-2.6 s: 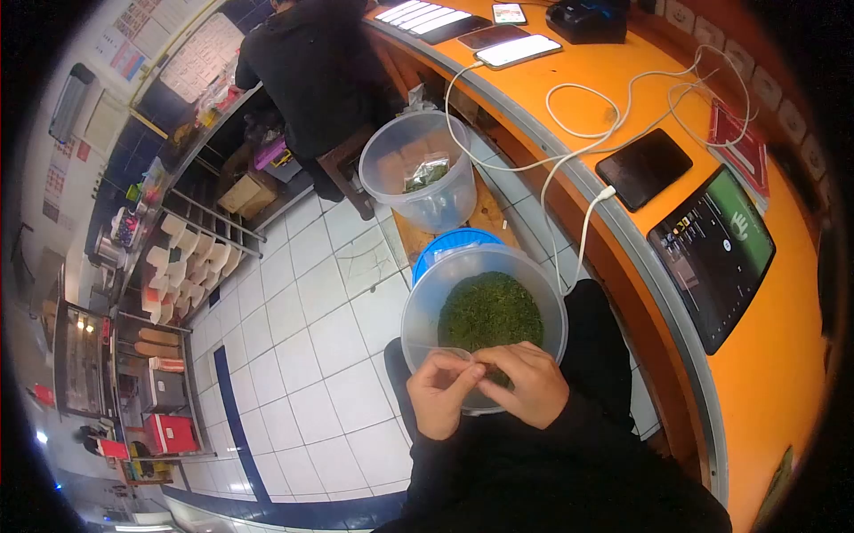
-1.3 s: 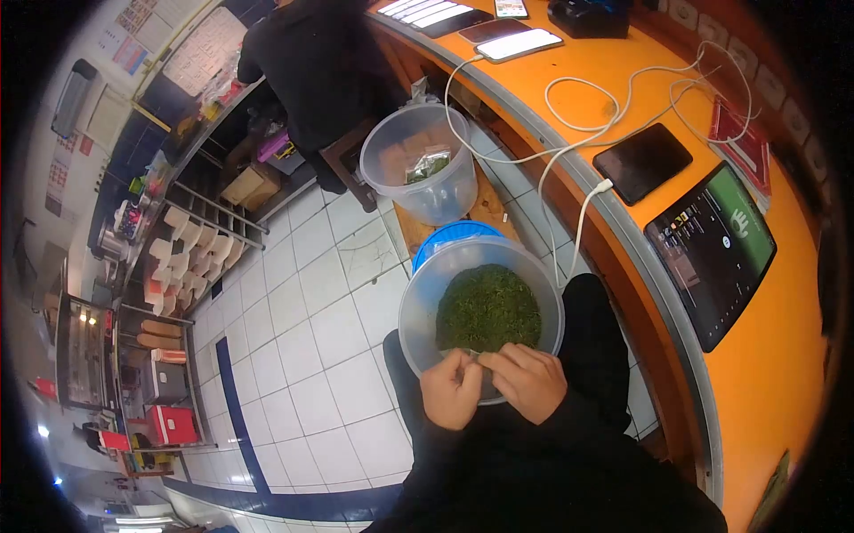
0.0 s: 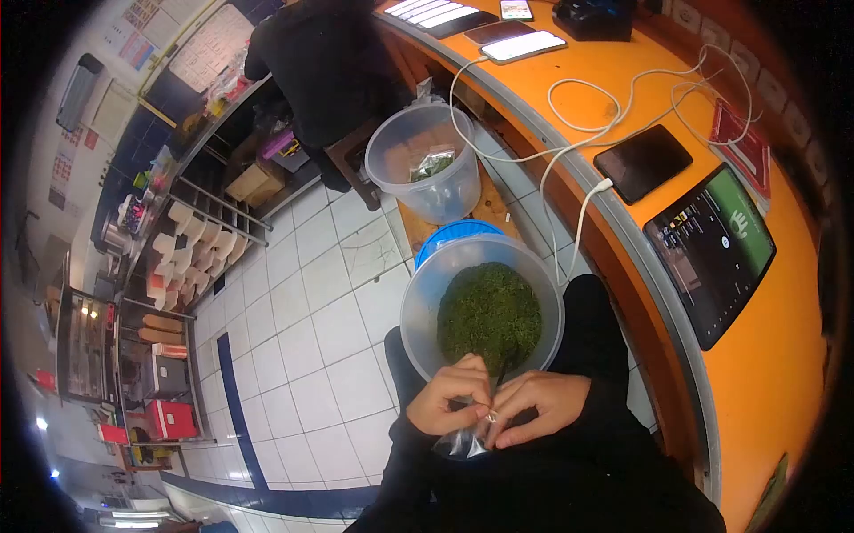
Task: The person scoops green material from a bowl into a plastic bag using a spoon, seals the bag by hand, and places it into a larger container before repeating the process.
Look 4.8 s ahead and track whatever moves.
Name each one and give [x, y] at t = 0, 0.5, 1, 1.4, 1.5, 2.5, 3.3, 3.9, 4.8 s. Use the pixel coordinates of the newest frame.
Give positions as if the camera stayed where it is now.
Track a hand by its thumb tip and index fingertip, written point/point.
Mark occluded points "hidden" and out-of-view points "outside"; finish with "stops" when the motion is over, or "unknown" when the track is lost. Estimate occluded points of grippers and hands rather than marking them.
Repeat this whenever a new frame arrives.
small clear zip bag: [466, 434] [478, 406] [474, 403] [423, 358] [421, 337] [421, 325] [419, 325] [421, 325] [415, 355]
black spoon: [500, 372] [500, 372] [500, 372] [500, 372] hidden hidden hidden [486, 316] [495, 299]
left hand: [489, 412]/[483, 411] [483, 413]/[490, 375] [485, 408]/[476, 388] [450, 360]/[440, 342] [447, 333]/[434, 318] [447, 322]/[431, 311] [444, 320]/[427, 311] [444, 319]/[429, 309] [440, 357]/[422, 342]
right hand: [499, 442]/[486, 437] [479, 434]/[459, 397] [468, 430]/[456, 396] [484, 358]/[487, 350] [476, 372]/[495, 365] [504, 304]/[502, 303] [492, 296]/[492, 295] [510, 296]/[505, 295] [530, 275]/[524, 274]

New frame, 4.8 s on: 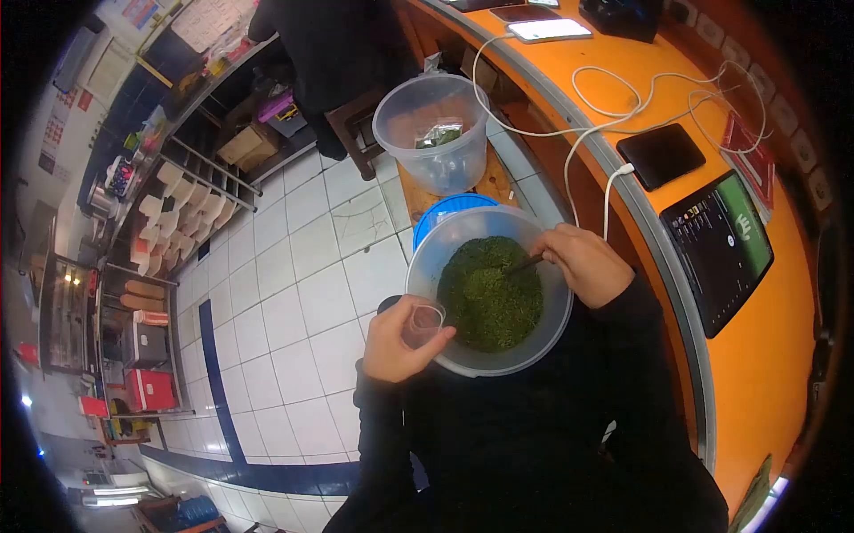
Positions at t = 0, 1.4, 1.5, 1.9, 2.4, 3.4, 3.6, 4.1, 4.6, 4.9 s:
small clear zip bag: [423, 324] [423, 316] [438, 316] [479, 324] [491, 329] [487, 325] [489, 326] [482, 337] [479, 339] [484, 334]
black spoon: [516, 268] [513, 285] hidden hidden hidden hidden hidden hidden hidden hidden
left hand: [449, 327]/[431, 310] [457, 317]/[438, 295] [471, 321]/[450, 297] [503, 328]/[488, 300] [475, 314]/[475, 305] [463, 314]/[461, 309] [474, 320]/[468, 309] [491, 333]/[486, 322] [483, 334]/[474, 327] [465, 327]/[458, 321]
right hand: [548, 248]/[541, 248] [547, 288]/[544, 270] [536, 304]/[534, 278] [502, 329]/[508, 318] [510, 324]/[515, 314] [510, 317]/[513, 309] [510, 317]/[514, 310] [504, 330]/[507, 322] [499, 333]/[502, 325] [506, 328]/[510, 322]

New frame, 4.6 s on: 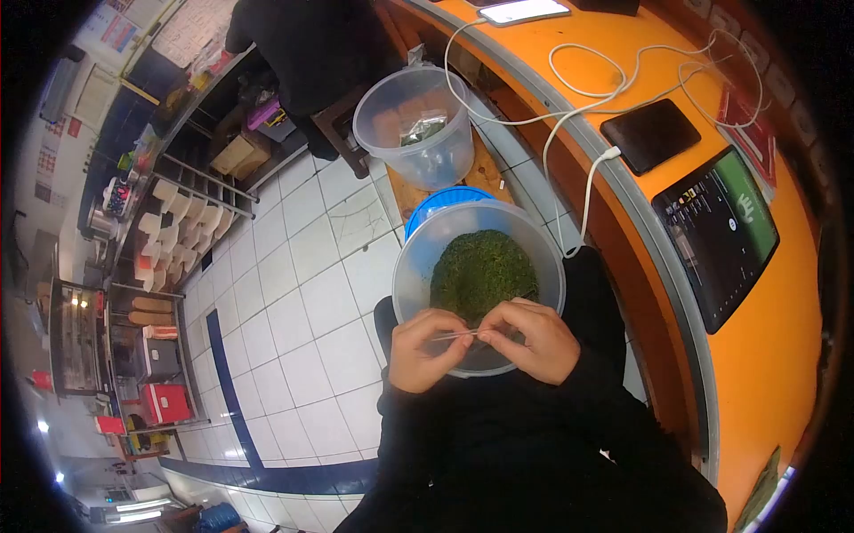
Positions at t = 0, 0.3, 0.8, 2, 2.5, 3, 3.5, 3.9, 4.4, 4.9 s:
small clear zip bag: [464, 342] [469, 336] [471, 344] [349, 241] [388, 126] hidden hidden hidden hidden hidden
left hand: [469, 336]/[460, 330] [451, 330]/[444, 324] [467, 337]/[460, 331] [309, 235]/[313, 232] [342, 94]/[346, 94] [434, 222]/[426, 220] [433, 227]/[417, 217] [430, 226]/[424, 214] [432, 231]/[424, 216] [436, 228]/[431, 225]
right hand: [484, 336]/[488, 327] [490, 331]/[496, 323] [483, 337]/[486, 327] [499, 318]/[505, 313] stops

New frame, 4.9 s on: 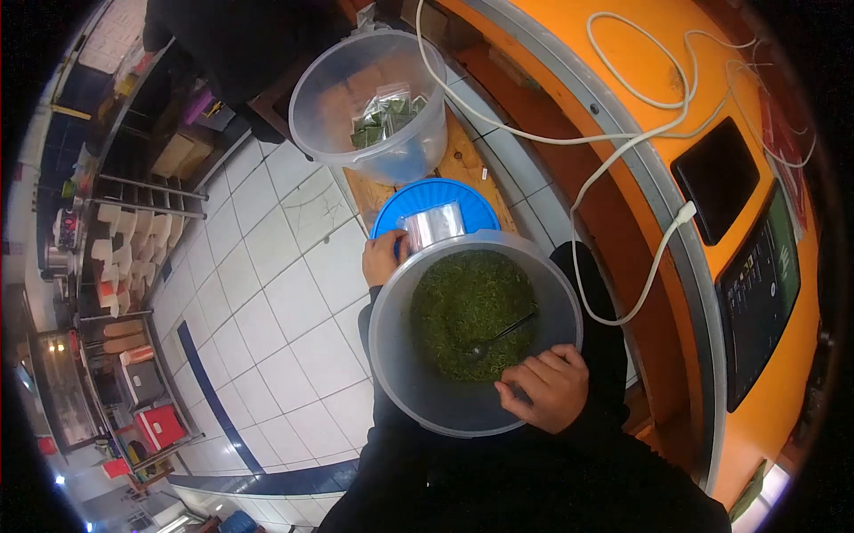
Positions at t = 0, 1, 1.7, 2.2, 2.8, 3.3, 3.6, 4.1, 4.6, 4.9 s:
small clear zip bag: hidden [431, 229] [431, 229] [433, 228] [432, 227] [417, 232] [404, 236] [330, 372] [455, 416] [465, 401]
left hand: [408, 238]/[402, 234] [401, 231]/[399, 235] [414, 240]/[408, 238] [410, 235]/[403, 233] [412, 237]/[406, 236] [387, 242]/[378, 242] [369, 249]/[355, 247] [335, 363]/[313, 365] [495, 418]/[464, 418] [498, 412]/[489, 408]
right hand: [501, 381]/[514, 376] [500, 380]/[513, 375] [500, 381]/[513, 376] [501, 381]/[515, 376] [500, 381]/[513, 374] [502, 380]/[515, 376] [503, 385]/[516, 382] [503, 389]/[518, 387] [502, 436]/[502, 414] [512, 422]/[512, 414]

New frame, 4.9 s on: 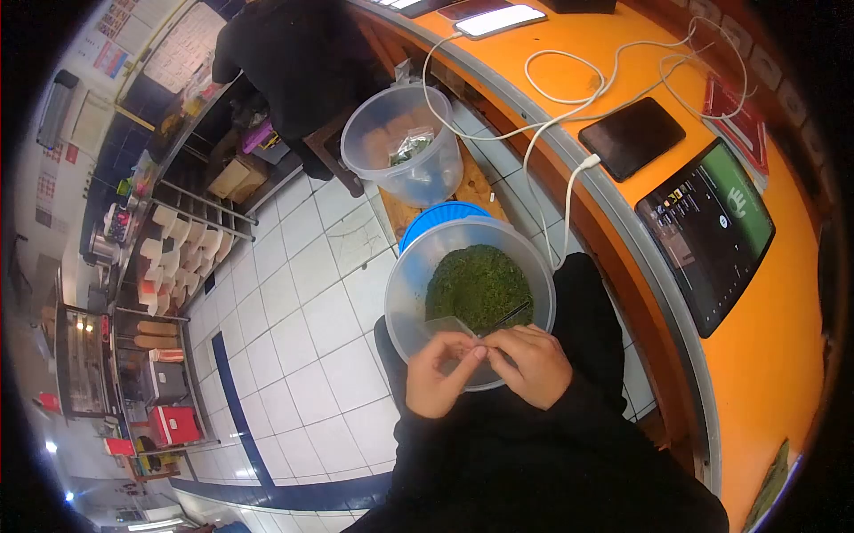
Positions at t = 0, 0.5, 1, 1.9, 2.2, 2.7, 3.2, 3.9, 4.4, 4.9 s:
small clear zip bag: [451, 333] [469, 328] [462, 332] [488, 424] [491, 431] [462, 437] [478, 381] [477, 403] [462, 398] [457, 389]
left hand: [479, 346]/[471, 342] [488, 346]/[484, 349] [468, 343]/[466, 350] [478, 396]/[461, 396] [480, 408]/[468, 404] [497, 408]/[485, 406] [490, 395]/[488, 348] [493, 400]/[486, 369] [481, 398]/[472, 367] [477, 394]/[465, 360]
right hand: [489, 351]/[489, 344] [491, 355]/[503, 352] [490, 352]/[494, 342] [498, 389]/[502, 387] [505, 403]/[506, 401] [497, 450]/[484, 444] [473, 403]/[461, 373] [467, 423]/[477, 404] [455, 422]/[449, 393] [451, 415]/[448, 387]

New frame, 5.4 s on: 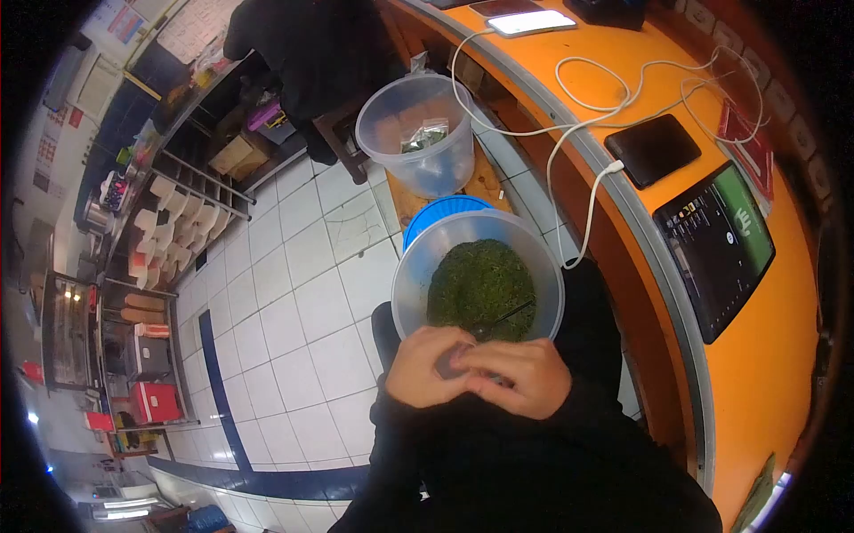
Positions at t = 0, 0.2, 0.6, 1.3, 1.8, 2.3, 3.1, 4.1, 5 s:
small clear zip bag: [454, 361] [444, 330] [430, 290] [419, 292] [416, 291] [416, 293] [415, 295] [404, 309] [454, 308]
black spoon: [503, 318] hidden hidden hidden hidden hidden [490, 302] [485, 305] hidden
left hand: [480, 371]/[470, 341] [474, 337]/[458, 317] [455, 285]/[438, 279] [444, 288]/[432, 278] [441, 287]/[430, 277] [441, 287]/[429, 277] [440, 290]/[426, 280] [432, 304]/[419, 289] [481, 315]/[457, 288]
right hand: [465, 391]/[460, 365] [489, 330]/[488, 312] [506, 308]/[508, 304] [513, 316]/[506, 305] [494, 274]/[497, 275] [498, 294]/[500, 295] [512, 286]/[513, 287] [516, 291]/[511, 290] [488, 310]/[477, 295]

